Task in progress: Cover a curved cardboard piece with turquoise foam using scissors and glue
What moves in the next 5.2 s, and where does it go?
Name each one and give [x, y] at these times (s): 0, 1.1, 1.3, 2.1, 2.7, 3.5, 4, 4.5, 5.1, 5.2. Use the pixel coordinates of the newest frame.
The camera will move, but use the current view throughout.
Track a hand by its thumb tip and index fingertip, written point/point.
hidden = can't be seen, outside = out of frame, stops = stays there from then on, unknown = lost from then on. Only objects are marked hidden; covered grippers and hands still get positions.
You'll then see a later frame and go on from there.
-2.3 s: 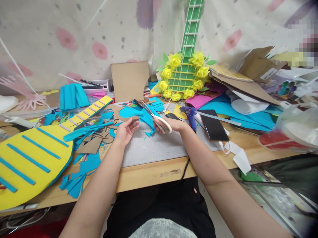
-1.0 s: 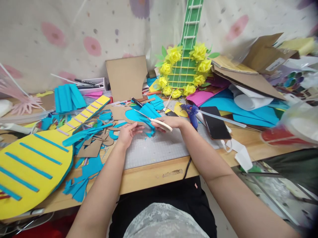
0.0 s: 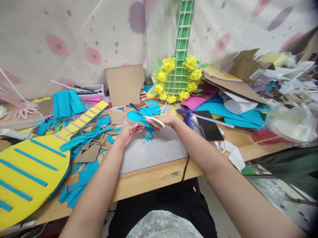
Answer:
white-handled scissors: [148, 118] [146, 119] [146, 119] [152, 120] [139, 113] [146, 123] stops
curved cardboard piece with turquoise foam: [136, 119] [134, 120] [135, 119] [136, 123] [138, 125] [135, 125] stops
left hand: [139, 124]/[142, 125] [137, 124]/[139, 126] [138, 125]/[140, 126] [131, 126]/[133, 128] [129, 121]/[128, 119] [125, 120]/[122, 121] stops
right hand: [144, 122]/[154, 128] [142, 123]/[151, 126] [142, 123]/[150, 127] [149, 125]/[155, 130] [141, 125]/[142, 120] [145, 128]/[154, 131] stops

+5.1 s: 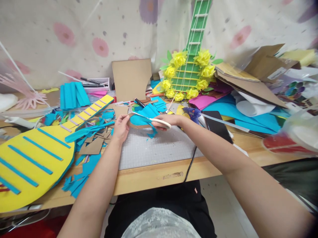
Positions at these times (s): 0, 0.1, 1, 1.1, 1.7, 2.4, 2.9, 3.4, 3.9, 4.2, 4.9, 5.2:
white-handled scissors: [153, 120] [152, 119] [154, 120] [154, 120] [152, 120] [153, 121] [152, 120] [151, 121] [159, 122] [155, 124] stops
curved cardboard piece with turquoise foam: [140, 122] [140, 122] [140, 122] [141, 122] [141, 123] [142, 124] [141, 124] [141, 123] [138, 127] [138, 130] [141, 132] [141, 132]
left hand: [129, 115]/[126, 117] [129, 115]/[126, 117] [131, 116]/[127, 118] [131, 116]/[127, 118] [133, 117]/[129, 118] [133, 117]/[129, 118] [133, 116]/[129, 118] [133, 117]/[129, 118] [131, 116]/[129, 115] [134, 118]/[132, 118] [135, 120]/[132, 120] [135, 120]/[133, 120]
right hand: [150, 126]/[159, 128] [150, 126]/[160, 128] [153, 125]/[161, 128] [153, 126]/[161, 128] [150, 126]/[158, 127] [151, 127]/[159, 128] [150, 126]/[158, 129] [150, 128]/[158, 128] [159, 128]/[168, 129] [156, 131]/[166, 131] stops

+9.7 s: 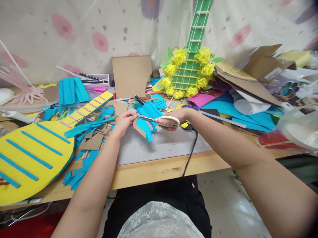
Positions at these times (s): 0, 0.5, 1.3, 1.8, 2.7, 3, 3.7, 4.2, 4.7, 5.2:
white-handled scissors: [158, 120] [161, 114] [163, 121] [165, 121] [156, 119] stops
curved cardboard piece with turquoise foam: [143, 129] [138, 111] [143, 115] [136, 125] [135, 128] stops
left hand: [139, 116]/[136, 117] [131, 114]/[127, 109] [133, 117]/[130, 113] [132, 115]/[132, 111] [131, 115]/[131, 115] stops
right hand: [157, 123]/[166, 130] [160, 120]/[166, 121] [164, 127]/[169, 128] [164, 127]/[171, 127] [154, 125]/[165, 127] [154, 126]/[164, 129] [151, 125]/[161, 130] [152, 126]/[164, 130] stops

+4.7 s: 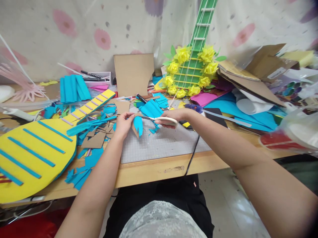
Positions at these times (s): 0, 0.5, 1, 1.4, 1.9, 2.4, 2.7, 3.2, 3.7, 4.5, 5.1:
white-handled scissors: [157, 119] [158, 119] [159, 119] [159, 120] [158, 121] [159, 110] [155, 121] [156, 125] [158, 124] [162, 121] [162, 119]
curved cardboard piece with turquoise foam: [138, 126] [138, 127] [138, 128] [138, 128] [137, 128] [133, 119] [137, 117] [137, 116] [141, 113] [143, 114] [144, 113]
left hand: [136, 115]/[134, 115] [135, 114]/[136, 114] [136, 115]/[137, 114] [136, 115]/[137, 114] [136, 114]/[136, 113] [128, 112]/[126, 109] [126, 111]/[123, 107] [130, 110]/[128, 109] [132, 112]/[128, 112] stops
right hand: [155, 125]/[167, 127] [156, 125]/[168, 129] [156, 125]/[168, 128] [157, 126]/[168, 128] [157, 126]/[167, 130] [154, 115]/[161, 119] [153, 126]/[160, 123] [154, 130]/[159, 127] [156, 129]/[160, 125] [162, 127]/[168, 125] [161, 125]/[168, 123]

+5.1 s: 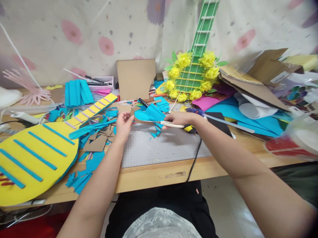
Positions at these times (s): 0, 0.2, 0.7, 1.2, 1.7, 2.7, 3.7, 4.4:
left hand: [135, 116]/[130, 114] [137, 117]/[131, 114] [140, 119]/[135, 117] [141, 119]/[136, 116] [141, 119]/[136, 116] [142, 119]/[137, 116] [143, 120]/[139, 118] [144, 119]/[140, 117]

